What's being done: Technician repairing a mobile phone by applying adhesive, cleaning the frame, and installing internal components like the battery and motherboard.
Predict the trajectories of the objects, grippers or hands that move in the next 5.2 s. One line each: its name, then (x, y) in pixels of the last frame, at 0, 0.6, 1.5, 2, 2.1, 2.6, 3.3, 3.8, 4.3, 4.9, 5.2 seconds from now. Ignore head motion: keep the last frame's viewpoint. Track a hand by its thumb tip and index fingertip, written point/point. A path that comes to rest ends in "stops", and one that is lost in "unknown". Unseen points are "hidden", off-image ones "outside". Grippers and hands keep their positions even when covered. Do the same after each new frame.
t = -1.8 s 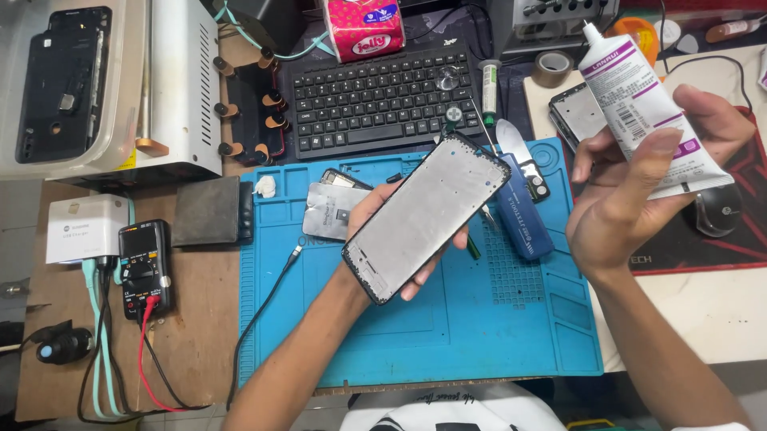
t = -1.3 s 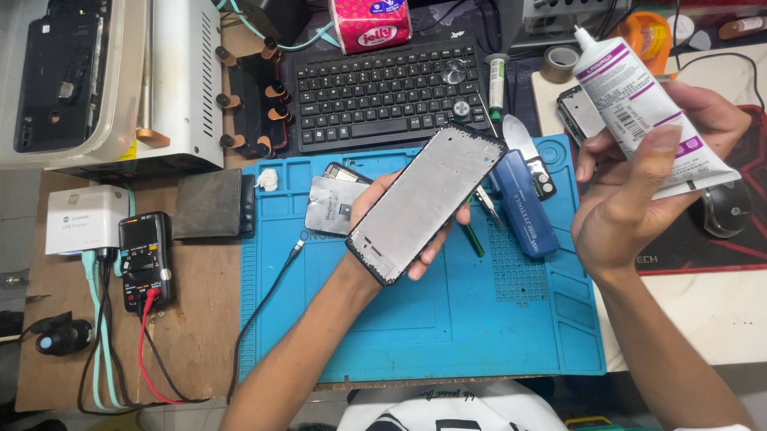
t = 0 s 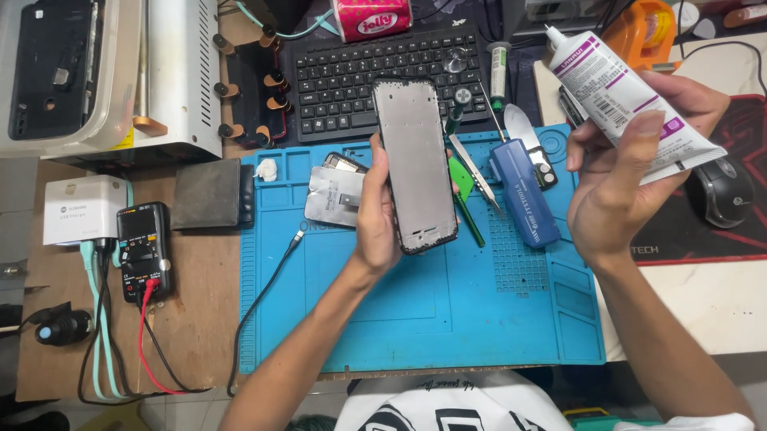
phone frame with silver plate: (415, 165) (411, 157) (432, 159) (412, 165) (412, 166) (406, 162) (359, 187) (366, 206) (374, 220) stops
white and purple adhesive tube: (628, 105) (624, 111) (641, 112) (641, 112) (644, 113) (632, 98) (474, 144) (434, 175) (384, 204) (234, 221) (220, 213)
left hand: (383, 153)/(419, 132) (384, 156)/(386, 118) (374, 149)/(459, 137) (391, 130)/(460, 138) (385, 132)/(457, 137) (370, 126)/(450, 127) (321, 154)/(342, 162) (332, 186)/(320, 163) (401, 215)/(388, 177) (256, 200)/(248, 193) (254, 191)/(252, 187)
right hand: (650, 114)/(654, 96) (644, 117)/(648, 100) (671, 128)/(660, 99) (671, 129)/(664, 104) (671, 127)/(667, 106) (652, 113)/(663, 86) (471, 181)/(453, 132) (433, 208)/(418, 163) (400, 233)/(394, 193) (266, 164)/(260, 164) (259, 154)/(261, 151)

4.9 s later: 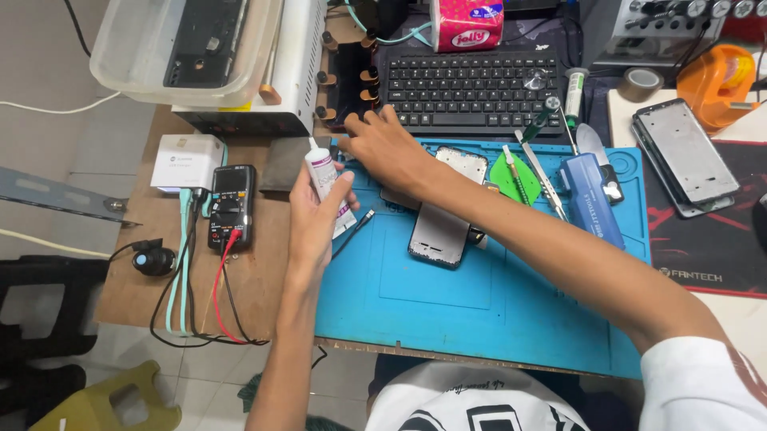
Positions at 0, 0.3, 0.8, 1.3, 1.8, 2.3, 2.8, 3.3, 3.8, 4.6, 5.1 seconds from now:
white and purple adhesive tube: (328, 189) (317, 180) (327, 193) (331, 176) (325, 178) (353, 162) (425, 111) (416, 134) (412, 134) stops
crumpled white tissue: hidden hidden hidden (354, 150) (353, 150) (394, 144) (465, 108) (462, 123) (460, 120) (459, 113) (471, 93)
left hand: (352, 173)/(344, 167) (351, 165)/(347, 162) (355, 174)/(352, 165) (358, 158)/(340, 133) (352, 162)/(336, 137) (390, 152)/(377, 118) (465, 121)/(460, 88) (458, 135)/(453, 106) (456, 126)/(448, 104) (455, 127)/(446, 118) (450, 121)/(443, 113)
right hand: (355, 148)/(349, 147) (350, 138)/(352, 136) (352, 144)/(349, 145) (358, 146)/(362, 144) (359, 153)/(362, 148) (396, 145)/(400, 145) (476, 104)/(480, 102) (458, 136)/(466, 120) (465, 127)/(466, 121) (462, 135)/(468, 117) (493, 90)/(496, 90)

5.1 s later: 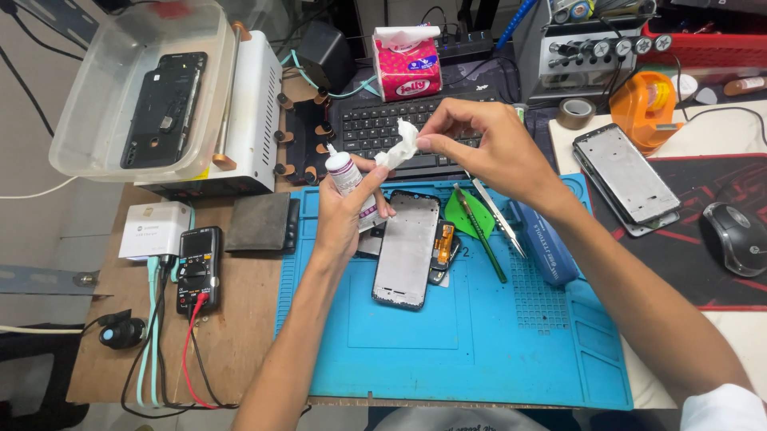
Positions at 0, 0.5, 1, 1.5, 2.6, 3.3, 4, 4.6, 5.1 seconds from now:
white and purple adhesive tube: (351, 187) (359, 189) (348, 186) (383, 189) (383, 184) (380, 185) (378, 220) (374, 208) (372, 209)
crumpled white tissue: (399, 146) (401, 166) (400, 168) (412, 156) (402, 163) (408, 162) (406, 168) (404, 174) (401, 172)
left hand: (389, 170)/(383, 163) (401, 180)/(392, 165) (383, 169)/(379, 163) (417, 187)/(400, 195) (395, 190)/(379, 176) (403, 191)/(397, 177) (394, 196)/(410, 206) (398, 204)/(403, 197) (395, 200)/(401, 195)
right hand: (416, 143)/(418, 143) (414, 156)/(417, 150) (412, 166)/(406, 160) (411, 151)/(413, 154) (416, 153)/(416, 159) (417, 151)/(424, 160) (413, 153)/(423, 162) (411, 162)/(418, 171) (411, 160)/(418, 167)

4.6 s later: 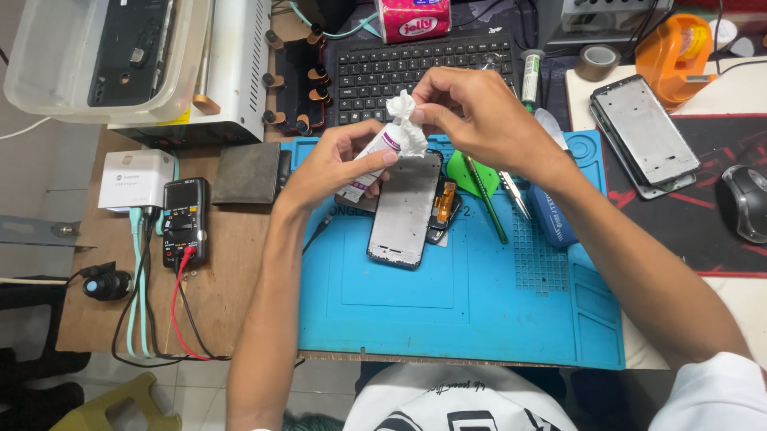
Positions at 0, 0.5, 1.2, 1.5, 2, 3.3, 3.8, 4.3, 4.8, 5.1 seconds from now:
white and purple adhesive tube: (372, 160) (369, 163) (365, 154) (353, 148) (338, 123) (334, 136) (325, 152) (313, 167) (305, 173) (312, 188)
crumpled white tissue: (406, 123) (403, 121) (426, 80) (401, 95) (393, 106) (385, 131) (383, 151) (376, 162) (379, 158) (383, 156)
left hand: (398, 156)/(404, 150) (395, 153)/(402, 148) (382, 144)/(394, 137) (358, 134)/(385, 112) (380, 125)/(357, 101) (368, 138)/(349, 122) (362, 159)/(339, 147) (352, 167)/(324, 160) (324, 171)/(313, 167) (325, 183)/(298, 155)
right hand: (414, 110)/(421, 120) (415, 106)/(422, 115) (435, 69)/(439, 77) (413, 104)/(389, 90) (403, 112)/(383, 93) (389, 133)/(393, 92) (388, 160)/(379, 118) (382, 166)/(372, 124) (382, 166)/(375, 124) (388, 165)/(380, 115)

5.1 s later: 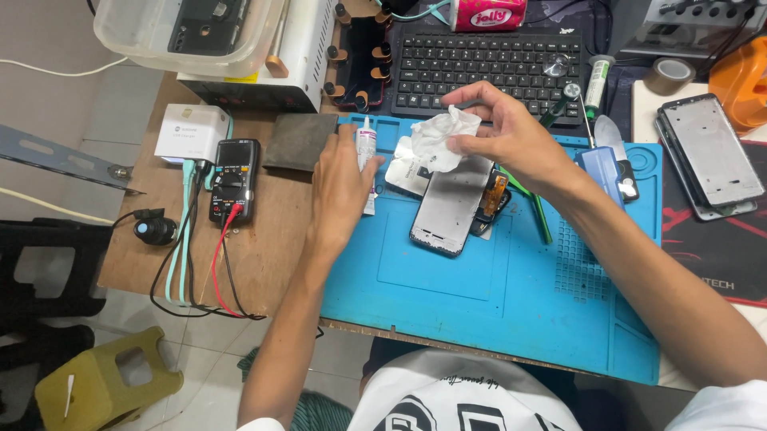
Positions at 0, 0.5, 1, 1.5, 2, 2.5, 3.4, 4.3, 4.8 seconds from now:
white and purple adhesive tube: (367, 162) (365, 153) (364, 141) stops
crumpled white tissue: (443, 139) (439, 140) (433, 145) (434, 145) (428, 151) (428, 151) (466, 140) (454, 141) (450, 141)
dark green precision screwdriver: (560, 105) (560, 105) (560, 105) (560, 105) (560, 105) (560, 105) (560, 105) (549, 100) (550, 92)
left hand: (377, 160)/(354, 129) (409, 136)/(404, 119) (425, 166)/(421, 138) (418, 163)/(412, 137) (411, 164)/(404, 134) (414, 147)/(414, 138) (455, 140)/(465, 133) (440, 142)/(451, 132) (435, 143)/(445, 133)
right hand: (448, 149)/(446, 98) (442, 147)/(442, 102) (439, 149)/(438, 106) (437, 150)/(437, 107) (435, 164)/(434, 118) (432, 163)/(431, 117) (566, 164)/(571, 160) (531, 117)/(533, 120) (527, 108)/(530, 101)

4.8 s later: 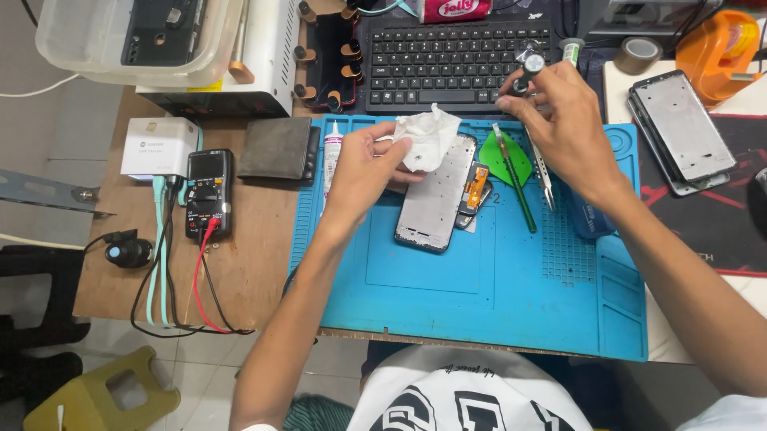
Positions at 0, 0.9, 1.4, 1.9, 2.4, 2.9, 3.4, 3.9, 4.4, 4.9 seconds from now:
crumpled white tissue: (427, 138) (412, 134) (409, 135) (404, 135) (406, 136) (414, 138) (420, 139) (421, 143) (432, 154) (438, 154)
dark green precision screwdriver: (523, 81) (487, 179) (478, 163) (488, 121) (469, 118) (477, 153) (496, 152) (504, 144) (478, 122) (475, 119)
left hand: (411, 141)/(421, 129) (397, 143)/(403, 125) (393, 143)/(399, 125) (391, 136)/(399, 129) (393, 137)/(405, 128) (398, 144)/(404, 127) (402, 143)/(408, 128) (405, 147)/(411, 133) (423, 152)/(428, 144) (429, 165)/(443, 146)
right hand: (501, 99)/(503, 91) (474, 204)/(464, 176) (467, 186)/(461, 160) (469, 137)/(476, 118) (450, 137)/(458, 116) (464, 174)/(462, 146) (483, 174)/(482, 148) (489, 164)/(490, 136) (456, 146)/(464, 119) (454, 144)/(461, 118)

